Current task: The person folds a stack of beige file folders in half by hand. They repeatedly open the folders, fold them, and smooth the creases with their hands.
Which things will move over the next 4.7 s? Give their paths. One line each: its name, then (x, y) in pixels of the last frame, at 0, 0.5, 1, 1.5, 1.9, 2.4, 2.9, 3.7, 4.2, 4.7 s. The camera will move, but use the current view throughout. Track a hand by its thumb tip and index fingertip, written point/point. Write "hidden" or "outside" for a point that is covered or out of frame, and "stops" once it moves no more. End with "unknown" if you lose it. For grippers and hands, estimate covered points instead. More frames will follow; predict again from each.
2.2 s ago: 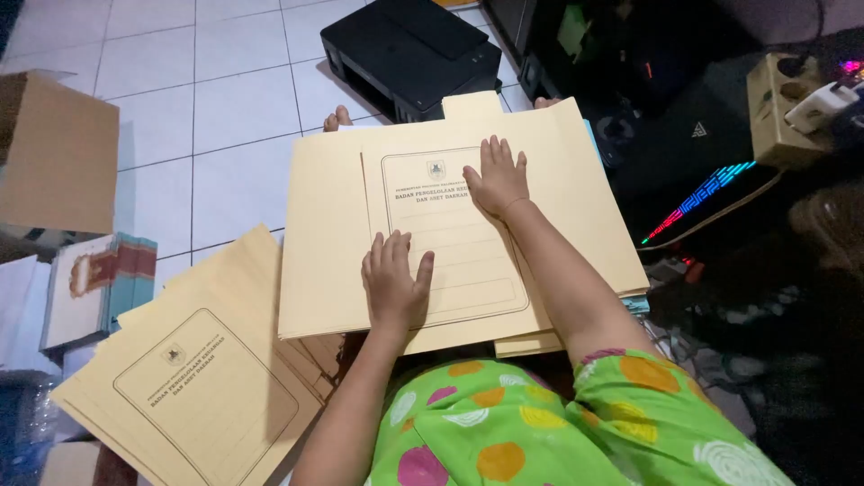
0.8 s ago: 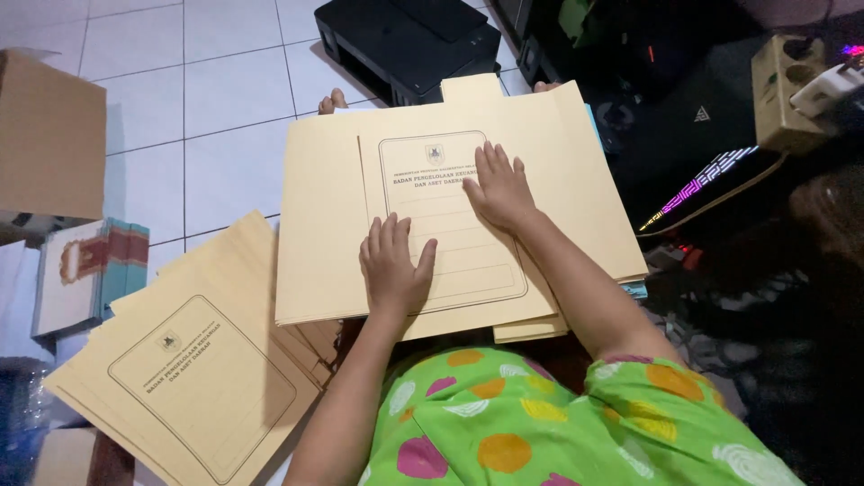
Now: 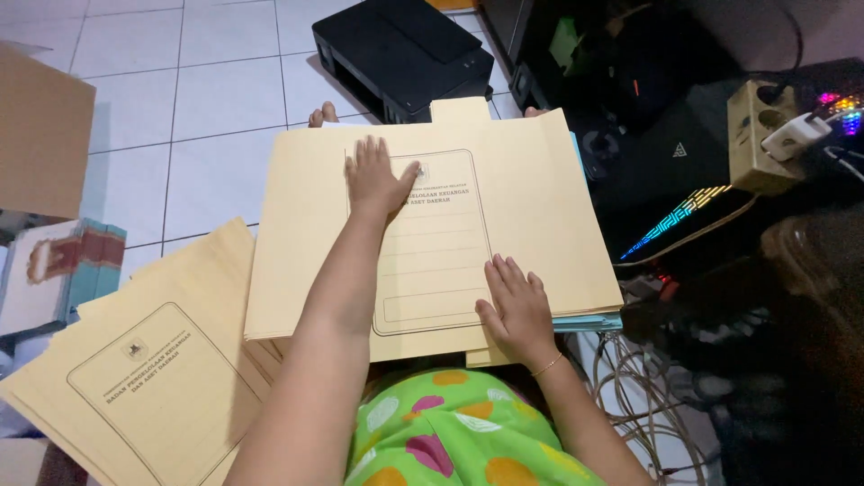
beige printed file folder: (429, 243) (429, 242) (428, 243) (428, 244) (432, 245) (431, 245) (429, 246) (432, 245) (429, 245) (373, 255)
left hand: (419, 160)/(382, 143) (418, 301)/(380, 267) (455, 254)/(451, 213) (397, 187)/(363, 170) (421, 324)/(393, 282) (451, 226)/(445, 195) (402, 198)/(366, 182) (461, 242)/(454, 204) (403, 218)/(361, 206) (318, 380)/(270, 356)
right hand: (477, 302)/(485, 266) (480, 300)/(487, 265) (481, 300)/(488, 264) (480, 301)/(487, 267) (481, 301)/(488, 267) (482, 301)/(489, 267) (481, 302)/(488, 267) (482, 300)/(489, 266) (480, 302)/(487, 268) (418, 326)/(428, 282)

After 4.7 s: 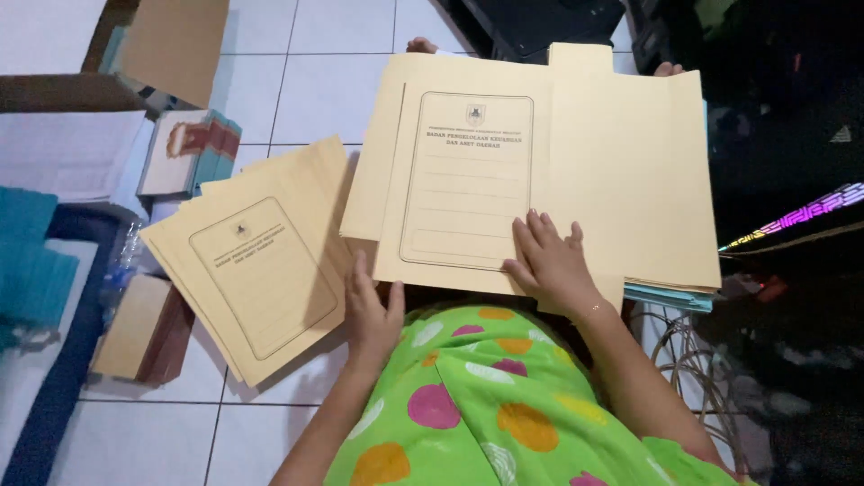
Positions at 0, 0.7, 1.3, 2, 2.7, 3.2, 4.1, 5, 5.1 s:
beige printed file folder: (468, 185) (254, 275) (268, 260) stops
beige printed file folder: (621, 182) (621, 182) (621, 182) (528, 192) (521, 189) (522, 192) (506, 193) stops
left hand: (398, 285)/(361, 254) (230, 375)/(198, 376) (416, 228)/(377, 181) (478, 229)/(452, 187) (513, 215)/(483, 171) stops
right hand: (499, 259)/(515, 222) (323, 309)/(315, 305) (499, 237)/(504, 202) (557, 253)/(598, 228) (586, 177)/(625, 160) (594, 162)/(628, 147) (604, 142)/(642, 118) (582, 149)/(612, 139) (582, 207)/(615, 187)

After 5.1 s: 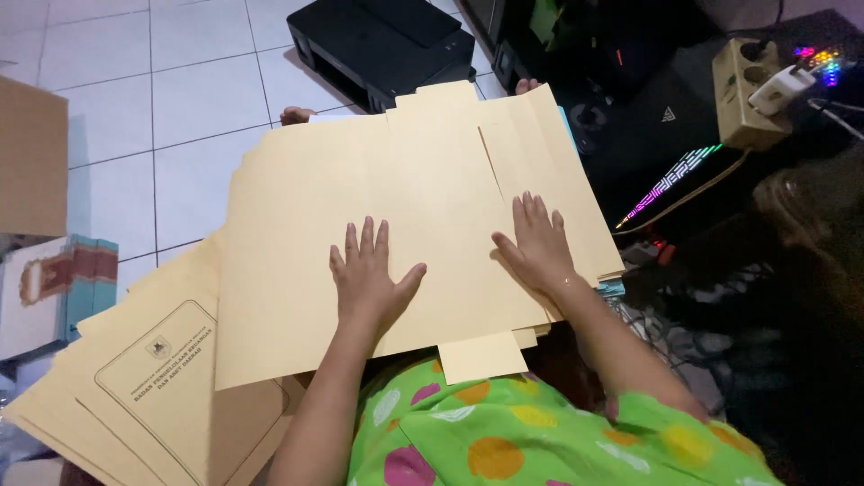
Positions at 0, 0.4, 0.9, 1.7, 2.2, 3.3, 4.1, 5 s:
beige printed file folder: (412, 236) (415, 238) (411, 232) (410, 248) (410, 249) (404, 218) stops
left hand: (425, 262)/(384, 228) (426, 262)/(385, 228) (409, 217)/(375, 201) (441, 309)/(397, 273) (403, 179)/(361, 163) (414, 251)/(375, 225) (402, 248)/(375, 225) (401, 257)/(374, 232)
right hand: (492, 232)/(515, 203) (490, 226)/(514, 199) (488, 214)/(516, 188) (498, 243)/(519, 215) (498, 243)/(520, 215) (484, 354)/(482, 254) (455, 257)/(474, 223) (441, 277)/(451, 243)

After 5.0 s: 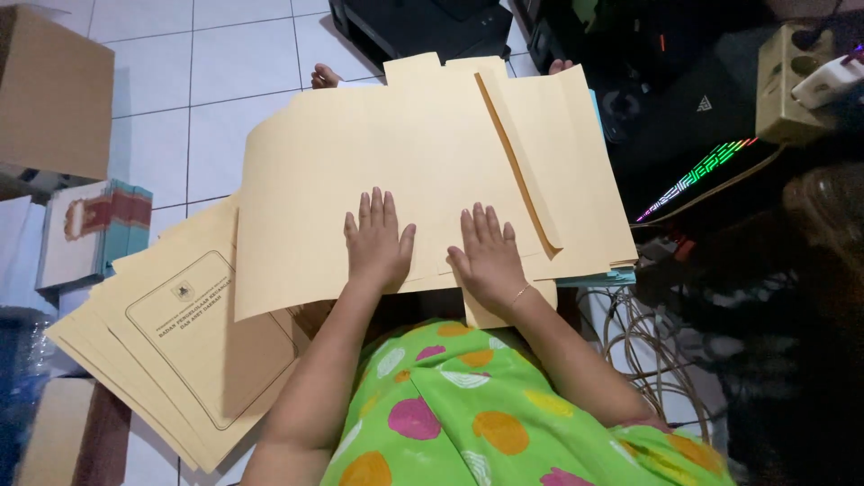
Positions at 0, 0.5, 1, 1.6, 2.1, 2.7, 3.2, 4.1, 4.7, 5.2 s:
beige printed file folder: (419, 189) (423, 211) (426, 210) (425, 212) (424, 211) (420, 218) (391, 220) (458, 211) stops
left hand: (413, 224)/(389, 198) (413, 222)/(387, 183) (428, 115)/(386, 89) (488, 132)/(462, 106) (464, 124)/(437, 102) (362, 262)/(309, 251) (115, 318)/(177, 263) (451, 238)/(419, 197) (450, 227)/(419, 188) (448, 230)/(419, 188)
right hand: (449, 246)/(464, 215) (504, 213)/(521, 187) (501, 213)/(518, 188) (499, 212)/(518, 188) (499, 212)/(517, 187) (495, 215)/(517, 190) (513, 219)/(505, 203) (513, 220)/(527, 187) (423, 139)/(441, 110) (465, 131)/(498, 112)

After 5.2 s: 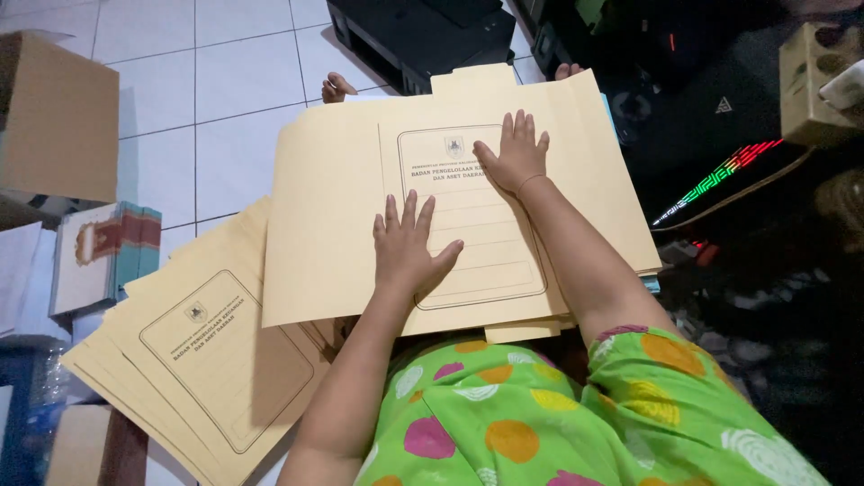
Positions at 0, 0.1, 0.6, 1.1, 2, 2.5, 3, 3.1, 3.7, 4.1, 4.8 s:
left hand: (463, 243)/(431, 201) (463, 242)/(431, 202) (460, 241)/(430, 200) (427, 227)/(419, 201) (427, 228)/(418, 202) (427, 229)/(418, 202) (427, 230)/(418, 202) (426, 228)/(417, 201) (427, 228)/(418, 201) (427, 229)/(418, 202) (456, 168)/(430, 137)
right hand: (475, 140)/(508, 118) (475, 141)/(508, 119) (503, 283)/(524, 245) (441, 187)/(439, 160) (508, 277)/(523, 244) (431, 195)/(429, 165) (490, 164)/(502, 139) (497, 200)/(508, 173) (450, 266)/(449, 230) (458, 131)/(466, 105) (522, 251)/(532, 220)

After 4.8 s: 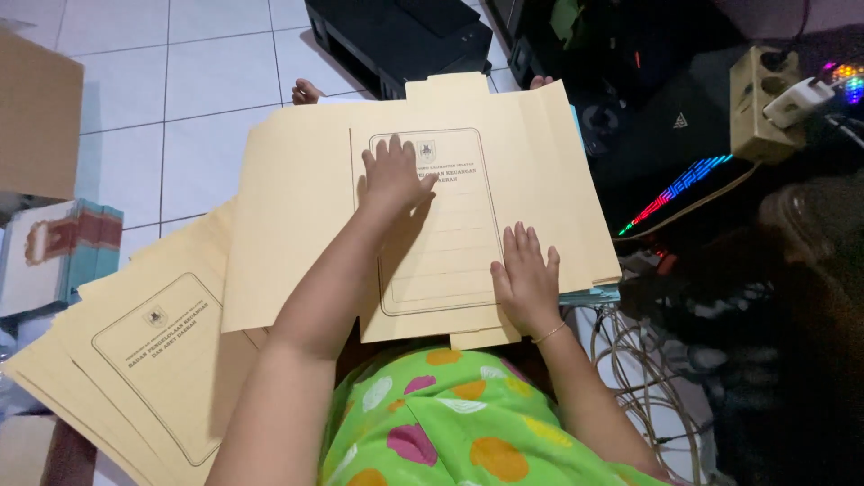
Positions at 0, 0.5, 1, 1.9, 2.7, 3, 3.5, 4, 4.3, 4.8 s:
left hand: (432, 178)/(407, 147) (398, 160)/(358, 148) (436, 305)/(419, 265) (388, 150)/(364, 130) (483, 279)/(468, 242) (462, 162)/(446, 136) (398, 182)/(368, 162) (465, 297)/(446, 257) (475, 194)/(454, 163) (402, 187)/(373, 166)

